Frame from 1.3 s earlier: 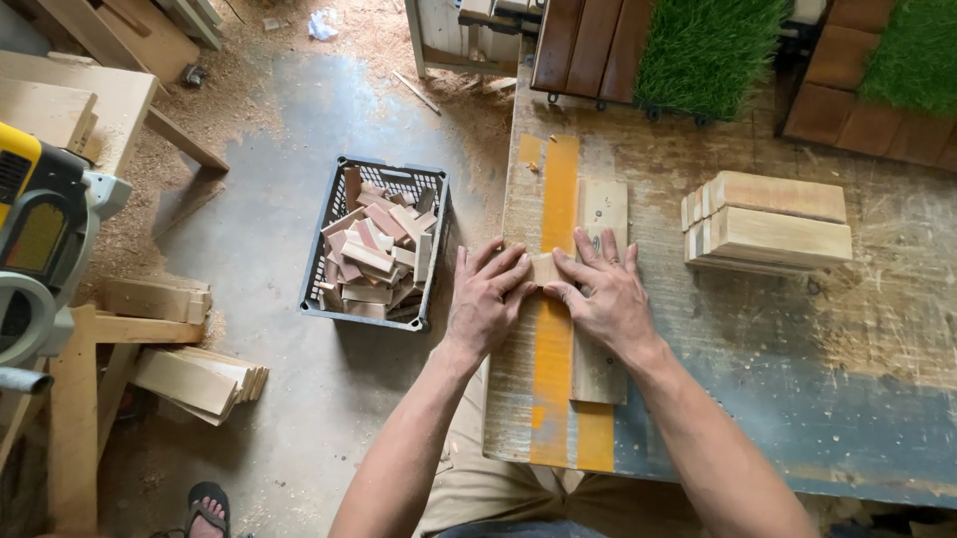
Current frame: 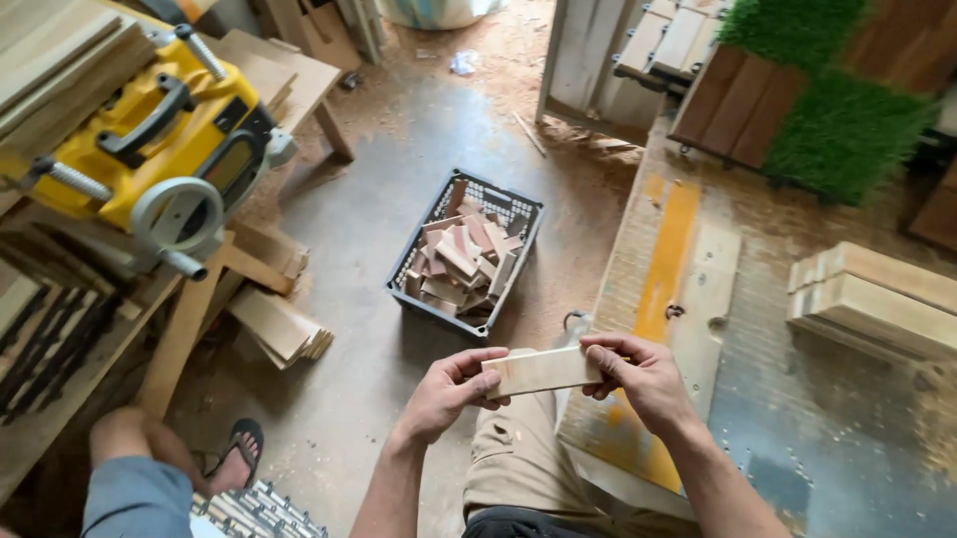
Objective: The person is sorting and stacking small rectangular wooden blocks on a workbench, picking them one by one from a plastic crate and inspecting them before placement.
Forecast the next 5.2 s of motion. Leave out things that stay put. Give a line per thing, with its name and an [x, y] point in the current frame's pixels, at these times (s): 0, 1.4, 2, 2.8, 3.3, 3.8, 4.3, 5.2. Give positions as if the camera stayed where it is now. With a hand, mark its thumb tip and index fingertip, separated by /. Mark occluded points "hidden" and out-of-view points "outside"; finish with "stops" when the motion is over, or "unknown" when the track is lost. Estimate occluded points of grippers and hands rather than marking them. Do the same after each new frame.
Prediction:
pale wooden slat: [541, 371] [448, 265] stops
pale wooden slat: [894, 315] [877, 321] [623, 359] [602, 360] [621, 311] [632, 295] [640, 266] [639, 332]
left hand: [499, 376]/[507, 350] [849, 352]/[833, 292] [589, 369]/[587, 351] [577, 341]/[557, 335] [623, 319]/[623, 293] [626, 303]/[626, 276] [634, 274]/[633, 250] [652, 345]/[629, 330]
right hand: [592, 351]/[584, 342] [898, 378]/outside [669, 406]/[684, 380] [619, 383]/[644, 349] [637, 334]/[653, 303] [642, 316]/[658, 284] [651, 281]/[667, 250] [620, 400]/[674, 330]

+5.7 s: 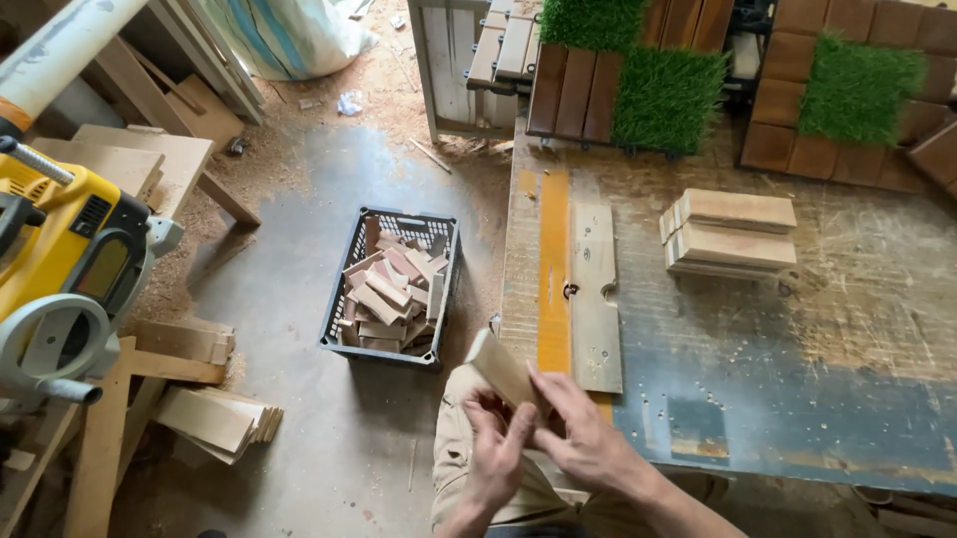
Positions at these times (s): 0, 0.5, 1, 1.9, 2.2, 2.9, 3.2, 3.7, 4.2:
pale wooden slat: [508, 377] [514, 374] [530, 321] [541, 274] [542, 243] [519, 315] [494, 347] [397, 280] [397, 280]
left hand: [528, 409]/[520, 384] [512, 372]/[465, 323] [537, 314]/[529, 288] [536, 268]/[530, 244] [538, 248]/[533, 221] [466, 326]/[474, 303] [435, 381]/[437, 356] [410, 322]/[394, 335] [682, 282]/[656, 240]
right hand: [534, 427]/[527, 362] [544, 387]/[547, 341] [543, 318]/[547, 285] [547, 271]/[548, 239] [548, 244]/[548, 211] [557, 307]/[557, 283] [502, 323]/[506, 315] [573, 332]/[564, 301] [773, 275]/[815, 244]

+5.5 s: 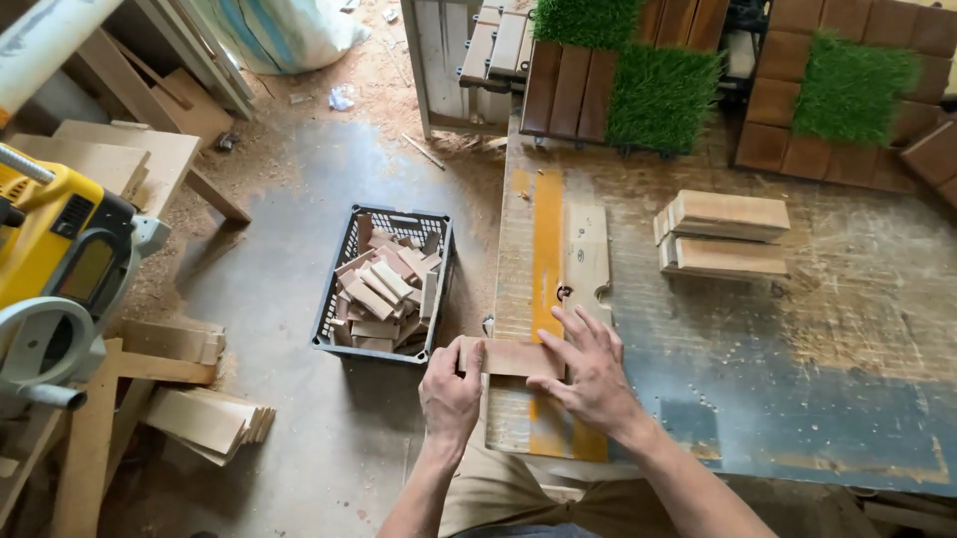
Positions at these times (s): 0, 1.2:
pinkish wooden slat: [511, 357] [525, 286]
left hand: [482, 345]/[466, 340] [521, 293]/[516, 271]
right hand: [528, 381]/[540, 336] [537, 297]/[536, 266]

